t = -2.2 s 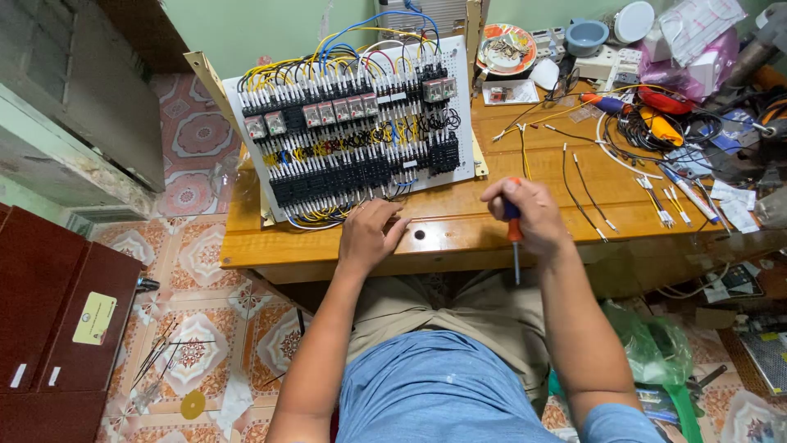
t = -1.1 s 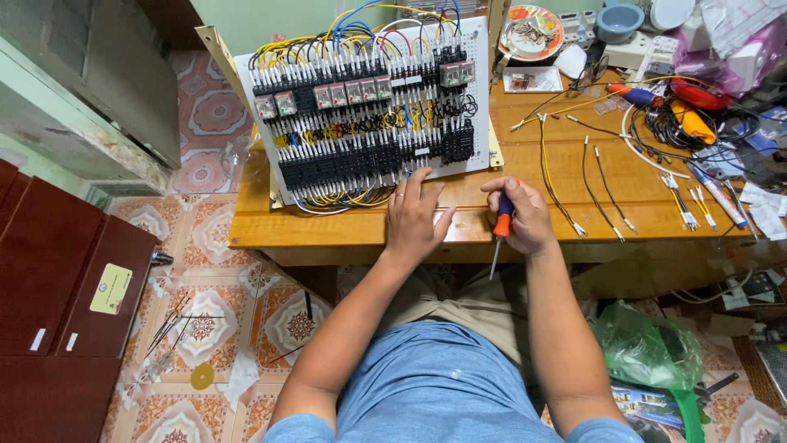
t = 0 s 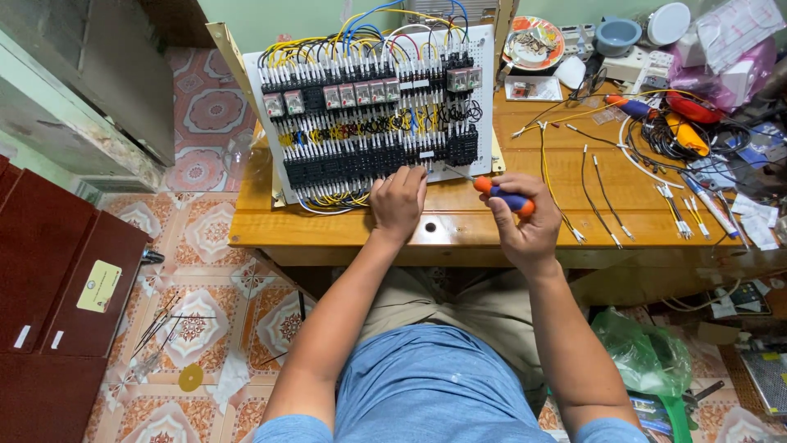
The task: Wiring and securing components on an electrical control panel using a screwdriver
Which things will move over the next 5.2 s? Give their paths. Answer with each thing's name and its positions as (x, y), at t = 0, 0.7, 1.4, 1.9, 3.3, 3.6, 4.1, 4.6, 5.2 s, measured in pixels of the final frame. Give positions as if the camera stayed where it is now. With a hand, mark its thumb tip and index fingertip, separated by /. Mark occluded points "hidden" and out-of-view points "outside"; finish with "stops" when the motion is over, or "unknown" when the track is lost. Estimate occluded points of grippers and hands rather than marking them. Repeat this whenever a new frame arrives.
orange and blue screwdriver: (489, 188) (459, 179) (451, 173) (448, 169) (454, 168) (453, 169) (448, 169) (449, 171) (429, 177)
left hand: (426, 176)/(423, 171) (428, 175)/(423, 171) (428, 175)/(424, 171) (428, 175)/(426, 171) (431, 185)/(433, 185) (430, 187)/(433, 186) (429, 186)/(433, 186) (427, 191)/(432, 189) (425, 191)/(426, 191)
right hand: (492, 197)/(504, 189) (453, 190)/(460, 181) (449, 176)/(454, 166) (455, 184)/(448, 182) (456, 179)/(458, 154) (454, 180)/(457, 156) (455, 178)/(456, 164) (456, 178)/(463, 179) (435, 182)/(439, 179)

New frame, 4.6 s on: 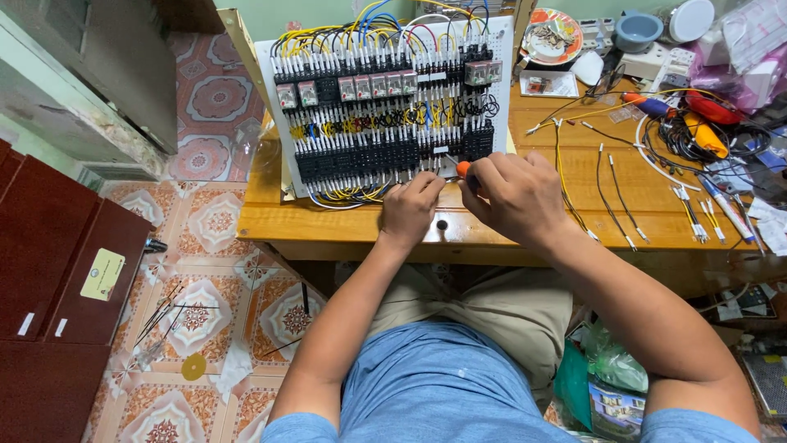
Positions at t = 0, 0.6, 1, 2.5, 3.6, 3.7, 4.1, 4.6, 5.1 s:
orange and blue screwdriver: (465, 170) (445, 175) (445, 172) (437, 172) (438, 181) (435, 178) (441, 167) hidden hidden
left hand: (438, 188)/(443, 186) (436, 187)/(437, 188) (437, 185)/(436, 189) (428, 193)/(428, 189) (424, 196)/(426, 187) (427, 200)/(426, 202) (448, 208)/(435, 209) (447, 209)/(436, 198) (449, 209)/(431, 201)
right hand: (472, 177)/(479, 179) (450, 181)/(455, 178) (449, 176)/(451, 173) (436, 189)/(434, 183) (425, 190)/(424, 188) (428, 190)/(423, 184) (444, 187)/(432, 167) (439, 183)/(433, 162) (435, 184)/(429, 162)

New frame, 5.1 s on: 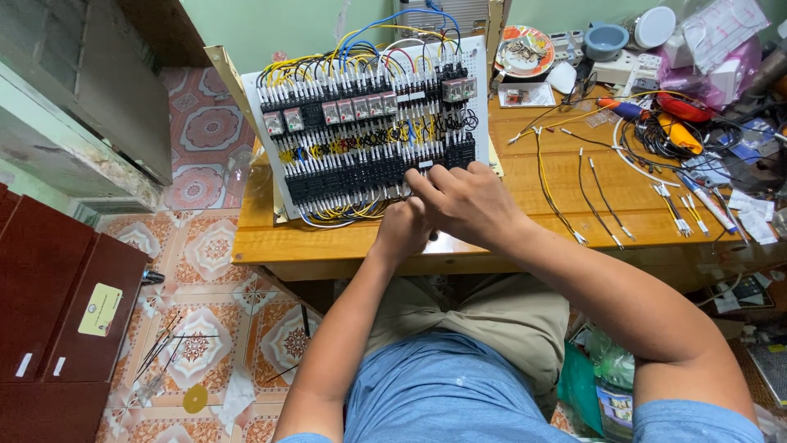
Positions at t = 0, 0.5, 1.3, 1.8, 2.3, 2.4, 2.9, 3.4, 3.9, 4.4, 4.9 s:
orange and blue screwdriver: hidden hidden hidden (423, 185) (424, 183) (429, 180) (502, 210) (477, 220) (475, 219) (482, 220) (484, 218)
left hand: (438, 220)/(419, 214) (430, 222)/(422, 217) (433, 220)/(424, 217) (441, 221)/(427, 214) (441, 216)/(429, 215) (440, 216)/(430, 212) (445, 213)/(441, 212) (440, 212)/(440, 214) (445, 214)/(443, 212) (442, 210)/(441, 206) (442, 209)/(438, 205)
right hand: (419, 197)/(412, 177) (420, 196)/(400, 166) (422, 196)/(419, 183) (421, 192)/(428, 181) (418, 186)/(429, 179) (418, 183)/(432, 175) (502, 160)/(497, 181) (453, 212)/(457, 196) (451, 210)/(456, 198) (461, 200)/(469, 190) (463, 201)/(473, 189)

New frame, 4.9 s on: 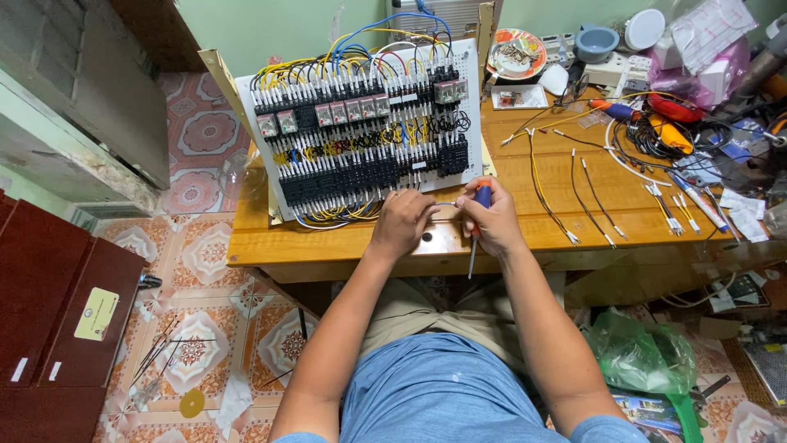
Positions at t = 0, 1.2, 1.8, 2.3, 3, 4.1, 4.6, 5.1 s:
orange and blue screwdriver: (480, 217) (478, 218) (479, 218) (478, 218) (478, 218) (481, 218) (484, 218) (494, 225)
short blue jumper wire: (444, 204) (444, 210) (442, 206) (442, 208) (441, 206) (445, 205) (447, 204) (452, 220)
right hand: (458, 200)/(468, 188) (453, 207)/(467, 189) (454, 204)/(469, 187) (452, 204)/(468, 188) (453, 205)/(468, 189) (456, 202)/(473, 188) (459, 203)/(476, 189) (469, 224)/(473, 209)

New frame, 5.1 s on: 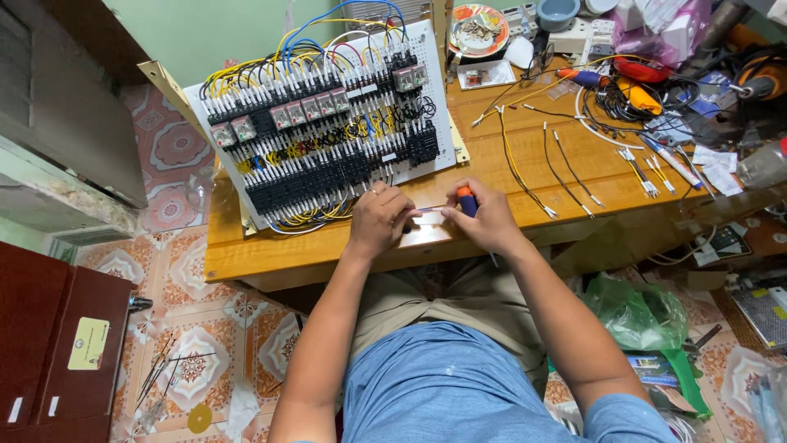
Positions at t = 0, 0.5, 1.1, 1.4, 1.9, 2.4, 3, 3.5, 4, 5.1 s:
orange and blue screwdriver: (471, 209) (494, 215) (712, 198) (698, 192) (699, 189) (721, 194) (722, 194) (660, 200) (491, 179) (408, 179)
short blue jumper wire: (429, 209) (446, 210) (677, 183) (666, 170) (667, 168) (675, 175) (662, 165) stops
left hand: (420, 208)/(409, 211) (424, 215)/(419, 202) (430, 216)/(421, 209) (431, 215)/(422, 210) (432, 215)/(423, 209) (433, 214)/(423, 208) (433, 213)/(423, 207) (388, 190)/(384, 205) (375, 183)/(379, 181) (395, 193)/(392, 188)
right hand: (446, 211)/(448, 196) (475, 220)/(473, 206) (686, 191)/(698, 180) (678, 188)/(686, 176) (678, 188)/(687, 176) (698, 194)/(710, 186) (698, 185)/(710, 180) (639, 193)/(636, 180) (492, 194)/(512, 177) (411, 195)/(413, 197)

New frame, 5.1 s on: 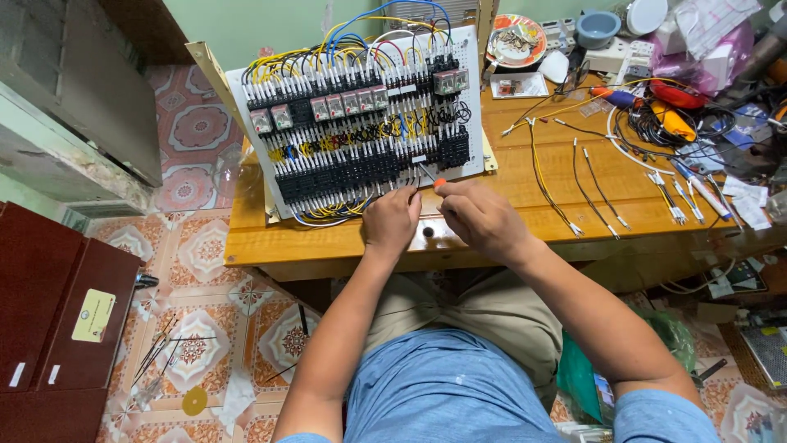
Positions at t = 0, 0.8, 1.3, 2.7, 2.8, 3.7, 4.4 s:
short black jumper wire: (413, 185) (415, 185) (414, 186) (415, 186) (415, 186) (417, 187) (430, 206)
left hand: (418, 198)/(416, 192) (418, 197)/(415, 195) (418, 197)/(415, 195) (419, 197)/(416, 195) (418, 197)/(415, 195) (424, 198)/(417, 199) (434, 212)/(428, 208)
right hand: (443, 201)/(445, 204) (445, 198)/(445, 203) (445, 199)/(446, 203) (442, 199)/(444, 200) (442, 197)/(444, 197) (443, 186)/(431, 178) (438, 186)/(439, 171)

